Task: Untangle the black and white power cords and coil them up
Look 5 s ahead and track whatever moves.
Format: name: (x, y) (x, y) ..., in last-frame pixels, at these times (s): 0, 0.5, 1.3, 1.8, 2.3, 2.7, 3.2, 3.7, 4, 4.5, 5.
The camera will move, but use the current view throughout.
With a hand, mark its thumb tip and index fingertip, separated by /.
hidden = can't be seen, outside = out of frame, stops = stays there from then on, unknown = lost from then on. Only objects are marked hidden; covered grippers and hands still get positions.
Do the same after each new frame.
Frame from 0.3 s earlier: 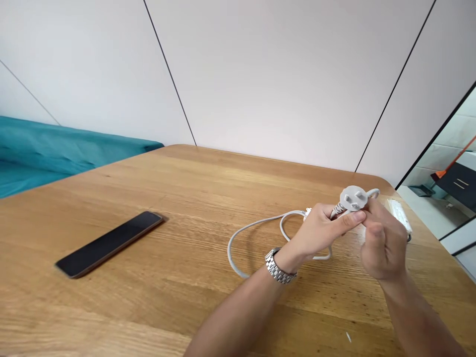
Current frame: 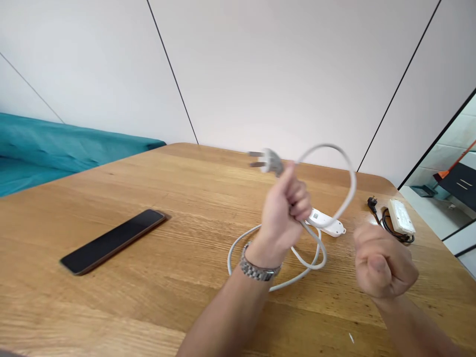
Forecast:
white power strip with white cord: (316, 220) (288, 225) (306, 221) (326, 215) (287, 203) (260, 204) (320, 202) (306, 204) (273, 209) (287, 195) (326, 196)
left hand: (297, 156)/(283, 198) (128, 169)/(145, 199) (249, 137)/(241, 184) (318, 169)/(315, 202) (188, 139)/(192, 172) (141, 121)/(143, 182) (335, 180)/(318, 204) (299, 158)/(290, 185) (190, 131)/(206, 160) (279, 164)/(269, 190) (341, 198)/(327, 209)
right hand: (362, 257)/(347, 252) (291, 276)/(288, 267) (355, 196)/(351, 205) (320, 235)/(317, 243) (298, 267)/(304, 272) (342, 202)/(340, 206) (339, 198)/(335, 183) (297, 240)/(308, 230) (284, 246)/(292, 249) (342, 189)/(341, 199) (368, 184)/(348, 181)

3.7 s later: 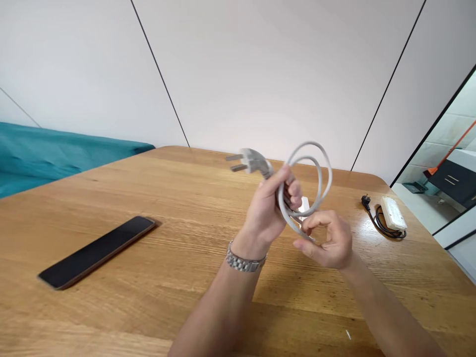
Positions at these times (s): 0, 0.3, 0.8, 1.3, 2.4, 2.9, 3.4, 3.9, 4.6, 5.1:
white power strip with white cord: (301, 205) (265, 211) (281, 196) (321, 196) (332, 246) (344, 282) (321, 252) (312, 241) (306, 233) (313, 226)
left hand: (293, 160)/(284, 187) (180, 135)/(197, 165) (271, 166)/(263, 193) (335, 198)/(321, 209) (341, 255)/(341, 253) (391, 276)/(340, 265) (333, 194)/(312, 207) (305, 208)/(298, 202) (299, 210)/(288, 220) (301, 255)/(303, 221)
right hand: (293, 241)/(303, 230) (280, 248)/(289, 250) (336, 189)/(336, 199) (361, 183)/(342, 180) (332, 225)/(328, 189) (375, 191)/(331, 175) (348, 195)/(336, 190) (321, 204)/(313, 213) (306, 251)/(304, 224) (309, 245)/(311, 226)

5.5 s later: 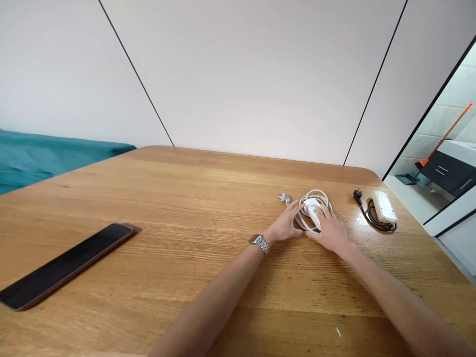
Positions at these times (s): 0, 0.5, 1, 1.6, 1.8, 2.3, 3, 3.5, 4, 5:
white power strip with white cord: (312, 210) (327, 192) (330, 191) (343, 180) (348, 182) (348, 182) (348, 182) (348, 182) (348, 182) (329, 203)
cream power strip with black cord: (382, 208) (382, 208) (382, 208) (382, 208) (382, 208) (382, 208) (382, 208) (382, 208) (384, 210) (373, 216)
left hand: (303, 236)/(308, 204) (292, 248)/(296, 233) (292, 246)/(295, 237) (292, 247)/(295, 239) (292, 246)/(295, 239) (292, 245)/(295, 238) (292, 245)/(295, 238) (292, 245)/(295, 237) (291, 247)/(295, 237) (356, 180)/(347, 165)
right hand: (307, 230)/(315, 207) (324, 207)/(329, 188) (312, 207)/(313, 195) (336, 197)/(333, 197) (326, 214)/(332, 227) (323, 222)/(331, 234) (322, 222)/(329, 235) (322, 222)/(328, 234) (348, 201)/(353, 201) (329, 162)/(327, 170)

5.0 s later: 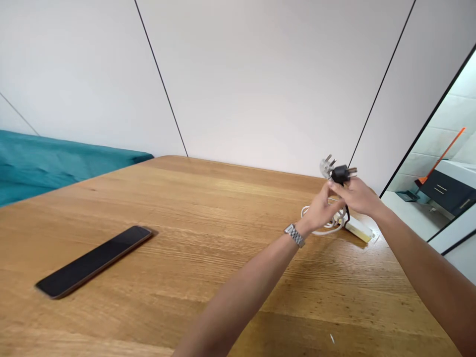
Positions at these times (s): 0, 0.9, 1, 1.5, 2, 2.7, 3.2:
white power strip with white cord: (327, 216) (296, 205) (291, 199) (289, 236) (262, 252) (274, 244) (277, 232)
cream power strip with black cord: (357, 227) (318, 251) (324, 252) (382, 269) (379, 258) (373, 254) (377, 256)
left hand: (349, 198)/(343, 184) (308, 60)/(310, 84) (280, 17)/(279, 46) (186, 76)/(185, 92) (153, 76)/(147, 93) (134, 89)/(133, 103) (86, 120)/(84, 128)
right hand: (327, 181)/(325, 187) (297, 235)/(299, 219) (310, 232)/(309, 224) (349, 231)/(347, 231) (355, 236)/(349, 229) (356, 222)/(358, 231) (377, 228)/(371, 232)

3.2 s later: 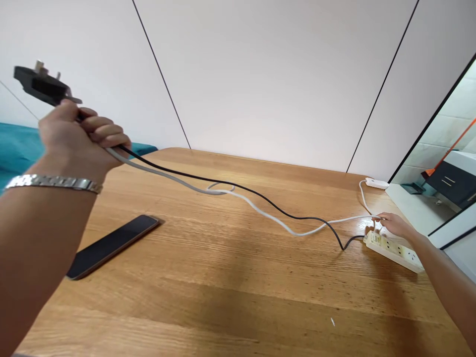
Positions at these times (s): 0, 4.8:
white power strip with white cord: (279, 222) (318, 216)
cream power strip with black cord: (379, 246) (413, 266)
right hand: (379, 219)/(373, 223) (311, 192)/(315, 212)

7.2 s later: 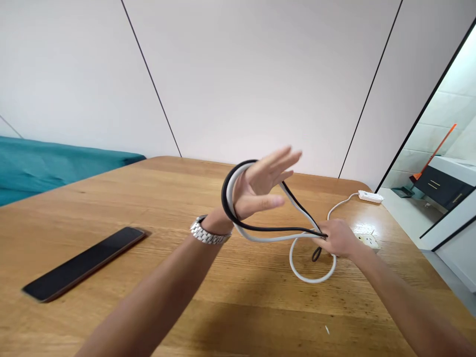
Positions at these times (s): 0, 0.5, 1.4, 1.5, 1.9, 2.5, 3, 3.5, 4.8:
white power strip with white cord: (305, 234) (305, 229) (299, 240) (298, 241) (288, 239) (273, 224) (282, 242) (279, 247) (279, 248)
cream power strip with black cord: (361, 239) (342, 240) (339, 248) (341, 251) (333, 251) (289, 259) (269, 255) (269, 260) (279, 255)
left hand: (287, 205)/(295, 148) (286, 354)/(323, 278) (270, 253)/(263, 202) (265, 227)/(276, 198) (296, 205)/(299, 208) (264, 226)/(265, 224) (278, 242)/(285, 241) (284, 251)/(291, 247) (287, 233)/(274, 243)
right hand: (313, 237)/(316, 241) (327, 190)/(332, 193) unknown

